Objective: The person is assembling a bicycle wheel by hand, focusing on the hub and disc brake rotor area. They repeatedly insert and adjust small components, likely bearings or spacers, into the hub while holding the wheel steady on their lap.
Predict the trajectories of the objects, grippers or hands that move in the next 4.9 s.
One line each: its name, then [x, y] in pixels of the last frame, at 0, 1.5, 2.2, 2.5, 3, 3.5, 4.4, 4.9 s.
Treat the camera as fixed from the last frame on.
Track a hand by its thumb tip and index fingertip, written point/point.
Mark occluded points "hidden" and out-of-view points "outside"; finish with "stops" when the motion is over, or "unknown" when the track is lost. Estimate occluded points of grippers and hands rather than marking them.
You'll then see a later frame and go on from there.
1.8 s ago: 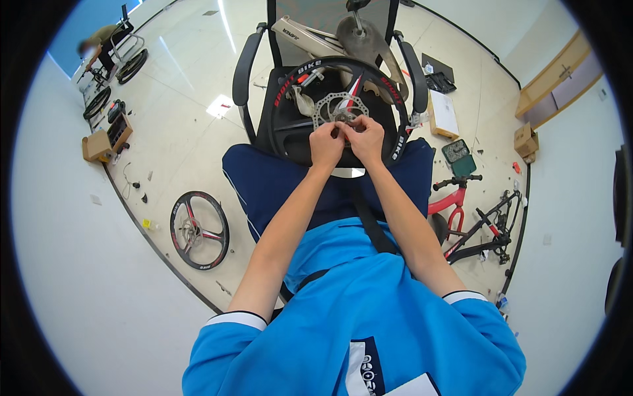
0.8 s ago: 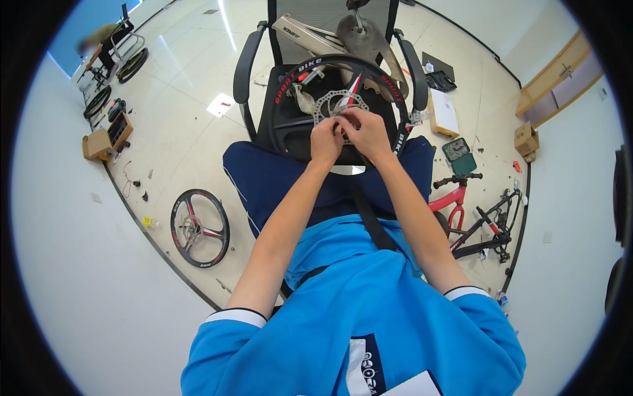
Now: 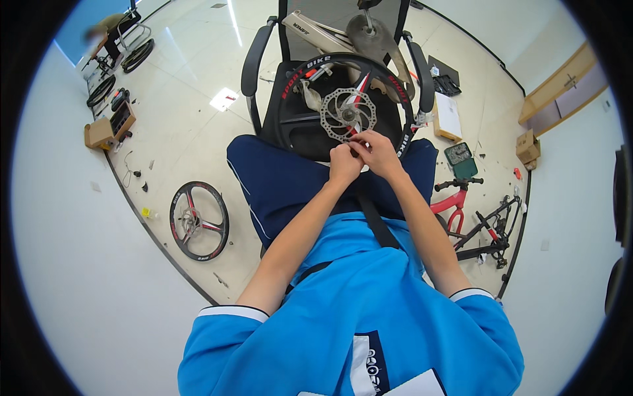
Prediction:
thin dark hex key: [356, 145] [358, 123] [357, 125] [363, 130] [339, 157] [338, 159] stops
left hand: [362, 147]/[359, 147] [348, 124]/[347, 122] [345, 125]/[344, 122] [345, 124]/[344, 120] [324, 141]/[324, 139] [329, 145]/[327, 142] stops
right hand: [355, 143]/[355, 139] [366, 125]/[376, 125] [372, 122]/[376, 127] [378, 137]/[380, 132] [371, 126]/[372, 121] [386, 122]/[391, 121] [354, 124]/[356, 119] [352, 122]/[360, 121]

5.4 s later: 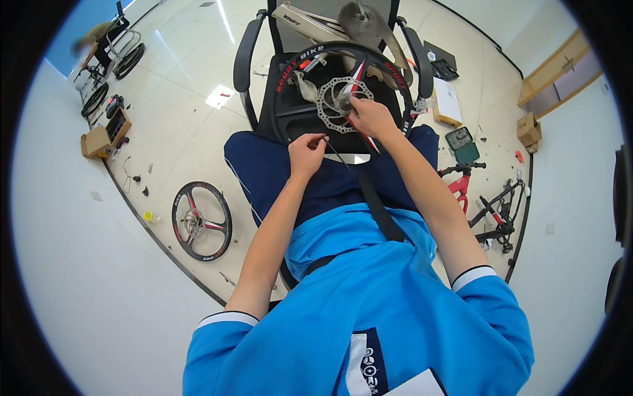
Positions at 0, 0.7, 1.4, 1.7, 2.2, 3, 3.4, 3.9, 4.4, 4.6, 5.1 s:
thin dark hex key: [337, 153] [361, 127] [360, 100] [359, 97] [360, 97] [359, 95] [357, 101] stops
left hand: [325, 138]/[323, 136] [348, 119]/[346, 116] [362, 94]/[363, 87] [363, 96]/[364, 89] [364, 96]/[364, 90] [365, 93]/[364, 87] [365, 100]/[359, 90] [362, 101]/[359, 95] stops
right hand: [351, 111]/[354, 104] [370, 137]/[371, 140] [363, 111]/[365, 107] [356, 106]/[358, 101] [357, 106]/[358, 101] [357, 107]/[357, 100] [357, 108]/[358, 104] stops

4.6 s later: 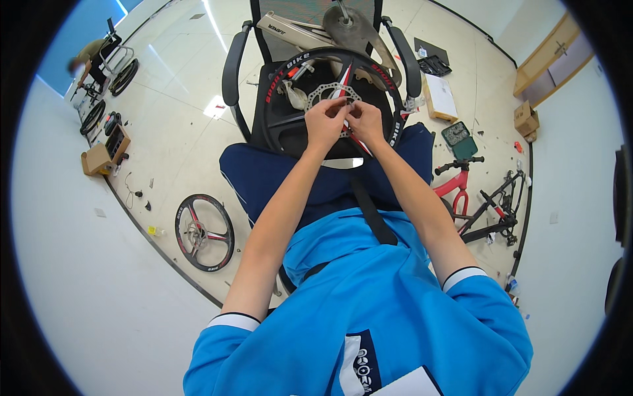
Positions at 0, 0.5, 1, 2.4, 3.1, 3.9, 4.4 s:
left hand: [348, 105]/[345, 99] [349, 107]/[349, 101] [348, 105]/[347, 100] [350, 105]/[338, 115] [340, 110]/[338, 116] [343, 118]/[341, 115] [344, 118]/[342, 116]
right hand: [344, 112]/[348, 110] [345, 114]/[346, 110] [344, 110]/[345, 105] [340, 115]/[344, 114] [345, 113]/[345, 108] [361, 111]/[360, 106] [363, 106]/[366, 98]

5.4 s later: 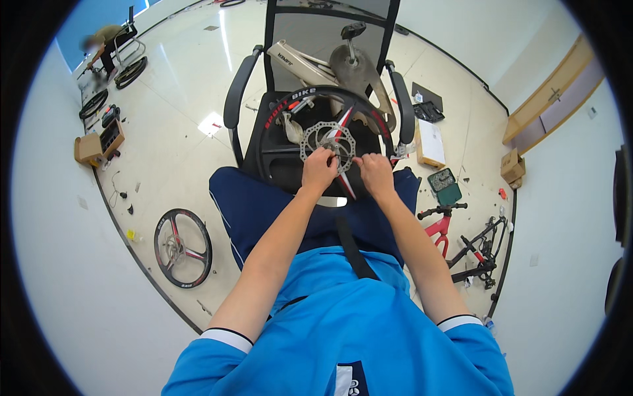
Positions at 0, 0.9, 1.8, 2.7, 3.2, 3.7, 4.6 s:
thin dark hex key: [346, 158] [322, 195] hidden [329, 196] stops
left hand: [334, 157]/[332, 156] [323, 190]/[323, 183] [318, 192]/[319, 190] [325, 192]/[326, 189] [324, 195]/[324, 191] stops
right hand: [354, 160]/[363, 166] [355, 166]/[360, 160] [355, 156]/[357, 161] [364, 144]/[368, 157] [360, 185]/[366, 198] [351, 190]/[353, 199] [350, 191]/[351, 201]

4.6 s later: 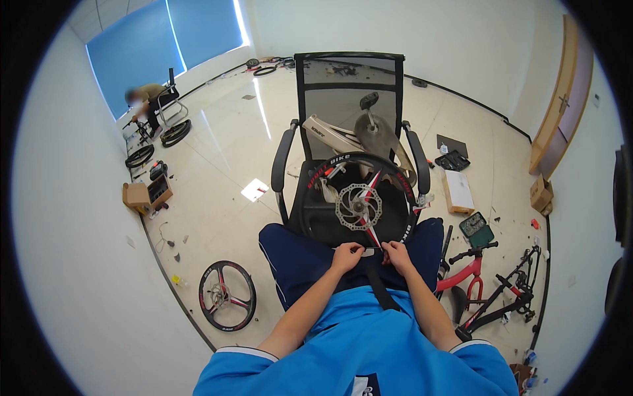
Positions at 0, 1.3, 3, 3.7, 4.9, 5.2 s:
thin dark hex key: [368, 249] [370, 250] [370, 249] [372, 249] [360, 226] [356, 228]
left hand: [363, 249]/[362, 248] [364, 248]/[362, 248] [364, 248]/[363, 249] [368, 249]/[366, 247] [356, 214]/[358, 210] [353, 215]/[356, 211]

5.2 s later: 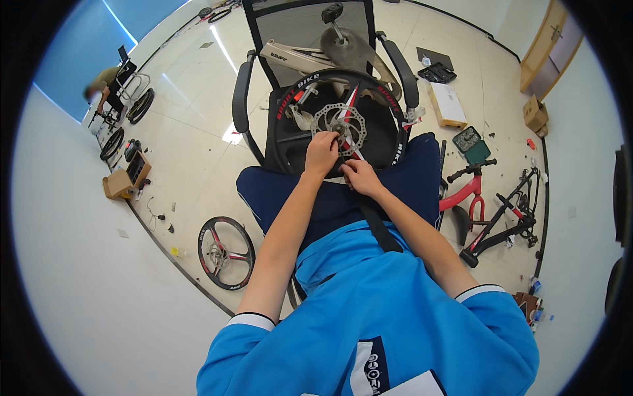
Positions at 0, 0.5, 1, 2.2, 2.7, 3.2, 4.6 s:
thin dark hex key: [340, 154] [339, 155] [347, 147] [350, 150] [352, 149] [353, 143] [364, 148]
left hand: [335, 140]/[337, 135] [336, 140]/[339, 137] [337, 139]/[339, 134] [330, 147]/[343, 148] [327, 147]/[339, 144] [329, 147]/[339, 147] [336, 151]/[342, 153]
right hand: [342, 166]/[341, 174] [339, 167]/[338, 175] [352, 163]/[354, 172] [355, 156]/[359, 161] [357, 152]/[364, 163] [357, 144]/[368, 162] [379, 132]/[386, 150]

